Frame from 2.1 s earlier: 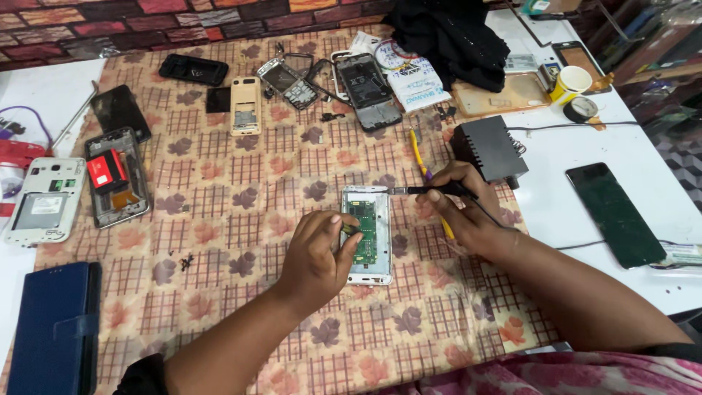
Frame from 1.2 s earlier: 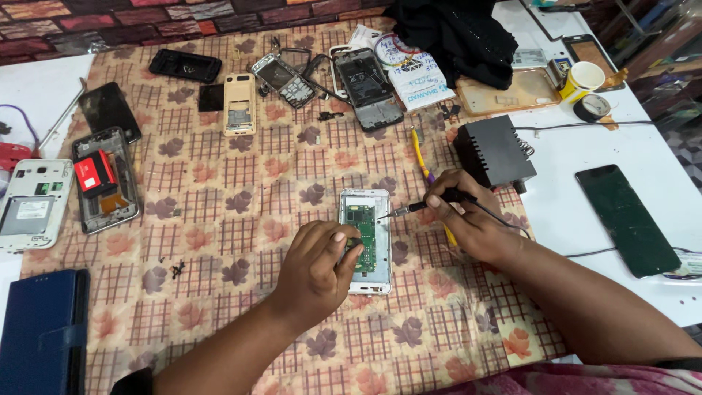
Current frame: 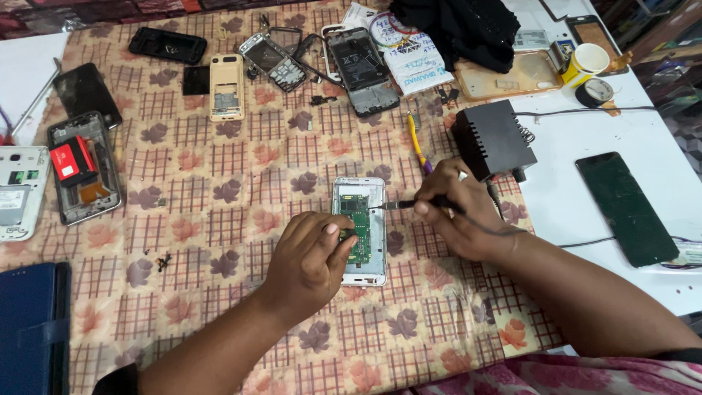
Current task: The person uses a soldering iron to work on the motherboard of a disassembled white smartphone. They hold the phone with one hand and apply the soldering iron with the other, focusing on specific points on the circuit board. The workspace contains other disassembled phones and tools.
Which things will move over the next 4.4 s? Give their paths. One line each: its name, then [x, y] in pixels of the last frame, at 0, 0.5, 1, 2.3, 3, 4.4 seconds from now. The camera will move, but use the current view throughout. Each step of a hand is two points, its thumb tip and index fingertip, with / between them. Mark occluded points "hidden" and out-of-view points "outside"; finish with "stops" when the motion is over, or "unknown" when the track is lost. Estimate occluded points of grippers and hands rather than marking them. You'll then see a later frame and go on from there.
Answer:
right hand: [411, 204]/[424, 194] [418, 202]/[426, 193] [426, 191]/[428, 186] [428, 185]/[428, 181] [415, 204]/[425, 193] [411, 210]/[419, 200]

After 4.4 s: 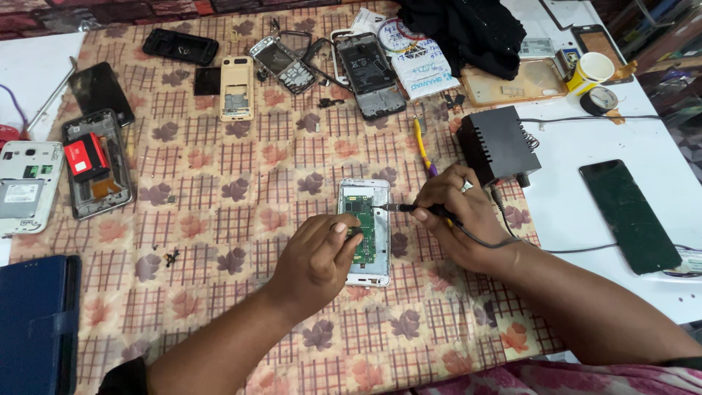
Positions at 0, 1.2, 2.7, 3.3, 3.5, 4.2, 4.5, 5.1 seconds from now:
right hand: [417, 212]/[425, 201] [412, 225]/[416, 212] [413, 224]/[417, 213] [412, 226]/[417, 215] [412, 228]/[417, 217] [414, 222]/[418, 212] stops

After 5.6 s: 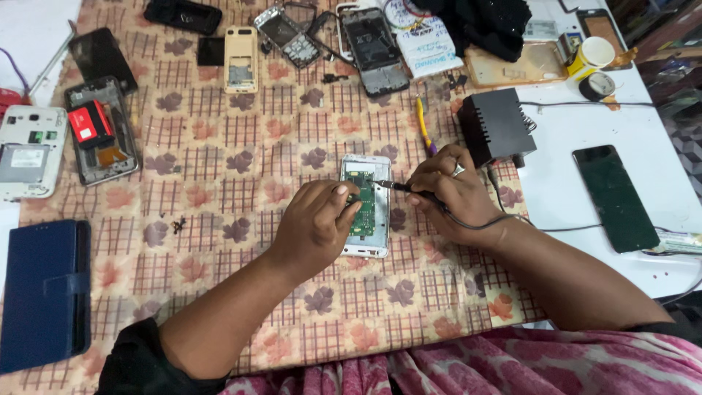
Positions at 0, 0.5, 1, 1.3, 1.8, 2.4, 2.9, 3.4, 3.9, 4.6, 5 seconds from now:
black soldering iron: [407, 189] [408, 189] [407, 188] [407, 189] [407, 186] [404, 188] [404, 188] [415, 175] [409, 182] stops
right hand: [411, 199]/[417, 184] [411, 200]/[417, 187] [410, 199]/[415, 188] [412, 200]/[415, 189] [412, 197]/[417, 187] [409, 202]/[411, 190] [409, 203]/[409, 191] [419, 181]/[427, 171] [412, 193]/[419, 178] stops

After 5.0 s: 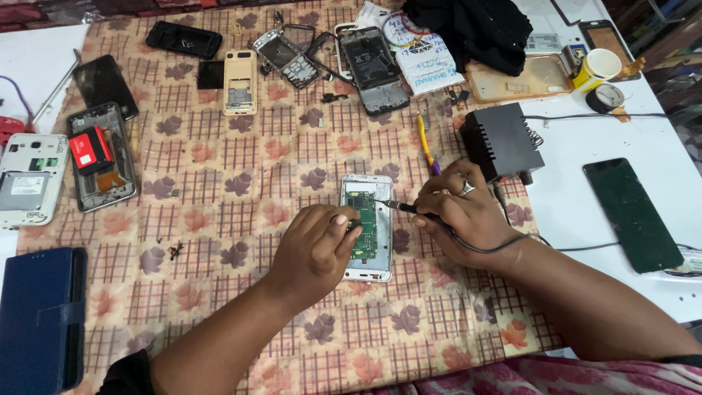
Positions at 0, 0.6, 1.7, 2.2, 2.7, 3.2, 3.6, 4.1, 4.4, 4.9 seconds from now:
left hand: [360, 229]/[345, 219] [351, 226]/[325, 210] [359, 225]/[339, 217] stops

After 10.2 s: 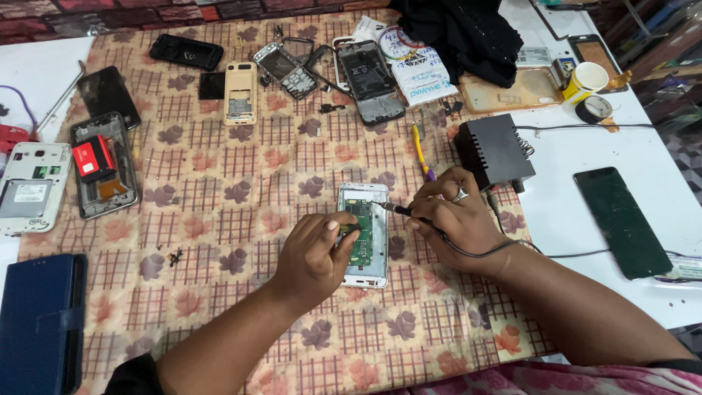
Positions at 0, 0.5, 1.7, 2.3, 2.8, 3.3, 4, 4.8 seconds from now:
black soldering iron: [408, 212] [406, 212] [414, 203] [420, 190] [420, 184] [440, 138] [414, 180] [409, 185]
left hand: [355, 234]/[336, 225] [356, 233]/[337, 226] [357, 235]/[340, 230] [358, 237]/[345, 235] [357, 236]/[345, 237] [357, 235]/[343, 235] stops
right hand: [414, 221]/[417, 212] [411, 222]/[415, 213] [421, 210]/[426, 198] [434, 189]/[432, 185] [438, 177]/[439, 170] [466, 116]/[461, 125] [436, 165]/[432, 170] [423, 175]/[423, 174]

